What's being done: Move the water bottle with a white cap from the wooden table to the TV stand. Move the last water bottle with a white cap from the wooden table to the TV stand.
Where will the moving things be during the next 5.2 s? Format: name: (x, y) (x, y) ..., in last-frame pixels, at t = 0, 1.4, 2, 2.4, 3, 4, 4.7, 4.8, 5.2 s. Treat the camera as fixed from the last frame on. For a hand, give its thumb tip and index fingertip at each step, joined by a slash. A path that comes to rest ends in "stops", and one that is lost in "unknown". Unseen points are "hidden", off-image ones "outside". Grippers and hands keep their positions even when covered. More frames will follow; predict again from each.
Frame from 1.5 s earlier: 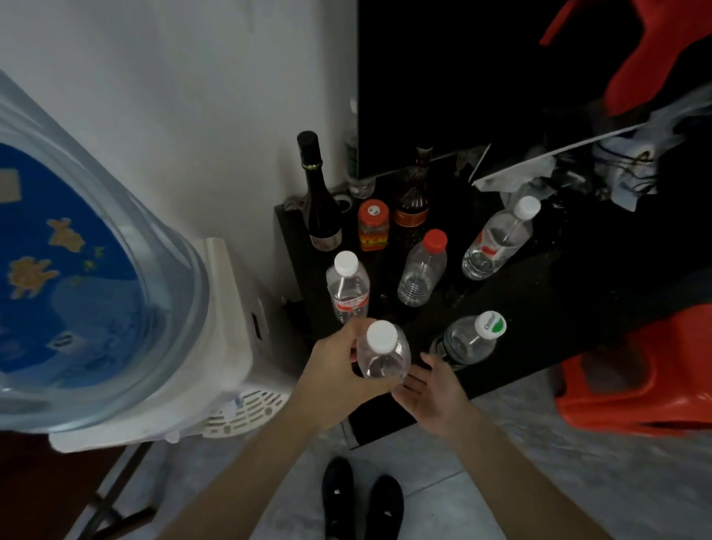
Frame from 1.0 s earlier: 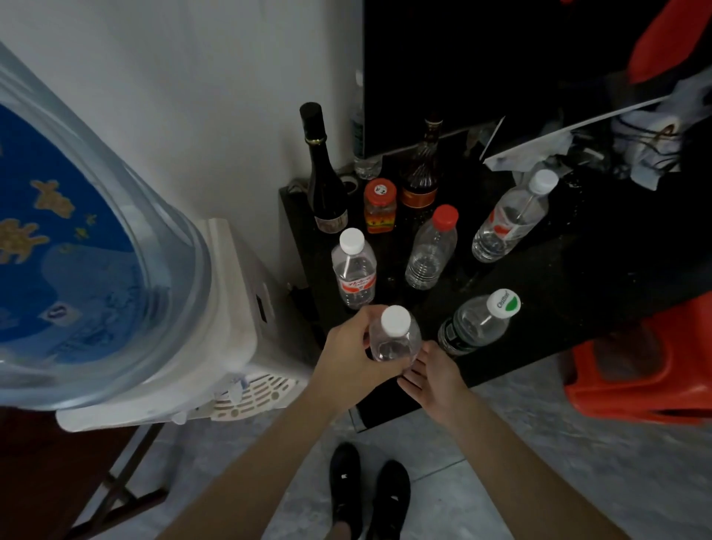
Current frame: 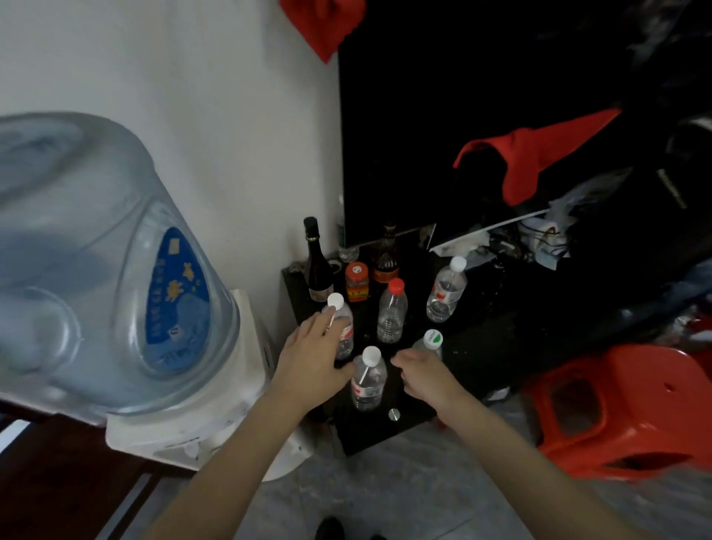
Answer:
right hand: (394, 361)/(389, 369) outside unknown

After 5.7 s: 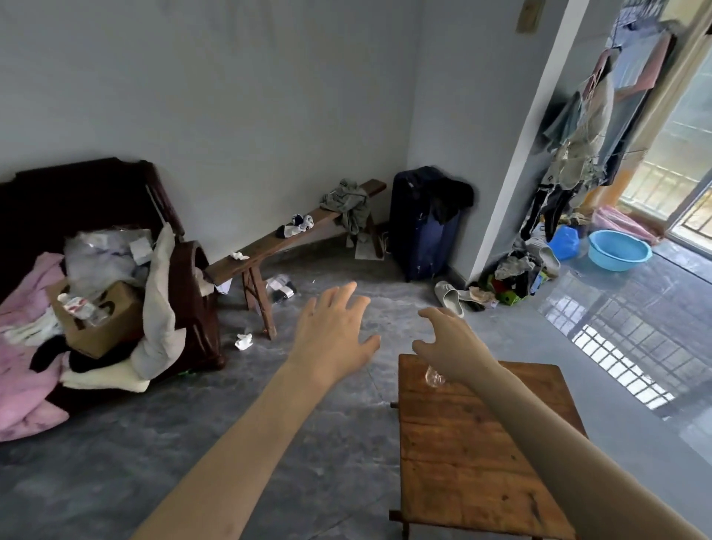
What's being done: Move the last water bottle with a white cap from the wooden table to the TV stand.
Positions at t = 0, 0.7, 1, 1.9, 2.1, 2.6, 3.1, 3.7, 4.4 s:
clear water bottle with white cap and red-white label: (435, 375) (435, 375) (435, 375) (435, 375) (435, 375) (442, 368) (488, 310) (621, 216) outside
left hand: (380, 331)/(366, 292) (420, 243)/(425, 222) (426, 239)/(437, 223) (427, 339)/(441, 324) (428, 356)/(444, 334) (437, 373)/(450, 357) (483, 317)/(499, 296) (612, 223)/(663, 187) (700, 359)/outside
right hand: (415, 341)/(420, 309) (442, 263)/(457, 248) (443, 256)/(465, 246) (437, 360)/(459, 359) (432, 375)/(454, 375) (429, 389)/(448, 388) (477, 350)/(486, 352) (610, 300)/(588, 295) (644, 493)/(607, 434)

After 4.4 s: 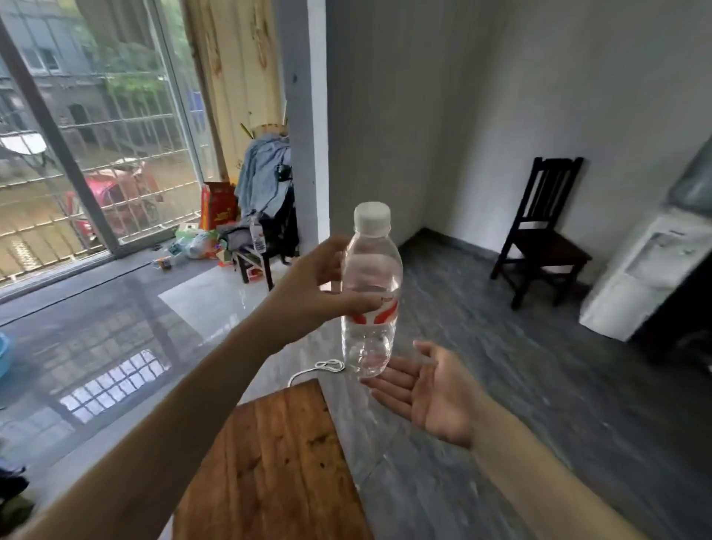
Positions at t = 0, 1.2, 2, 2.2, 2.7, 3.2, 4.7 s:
clear water bottle with white cap and red-white label: (370, 294) outside outside outside outside outside outside
left hand: (382, 297)/(371, 250) outside outside outside outside outside outside
right hand: (409, 346)/(370, 363) outside outside outside outside outside outside

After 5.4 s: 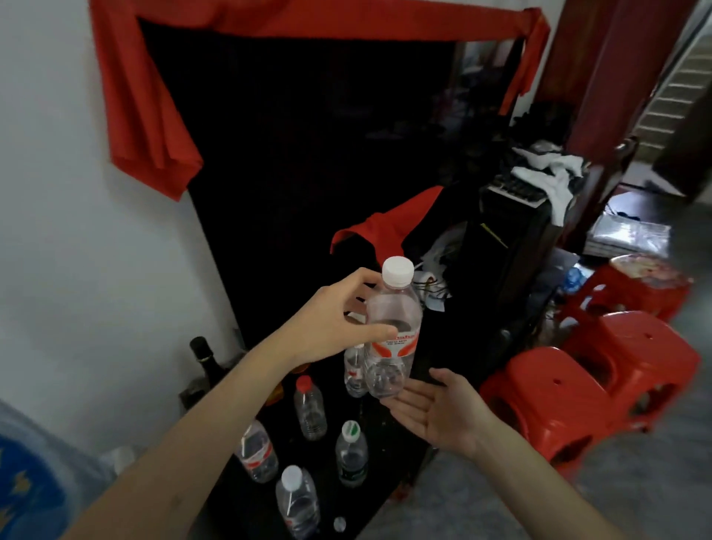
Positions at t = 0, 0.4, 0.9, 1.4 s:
clear water bottle with white cap and red-white label: (392, 331) (383, 342) (375, 383) (389, 400)
left hand: (398, 330)/(391, 283) (383, 348)/(387, 306) (375, 394)/(376, 366) (380, 414)/(390, 386)
right hand: (428, 374)/(394, 388) (420, 388)/(393, 396) (412, 415)/(391, 422) (411, 422)/(398, 433)

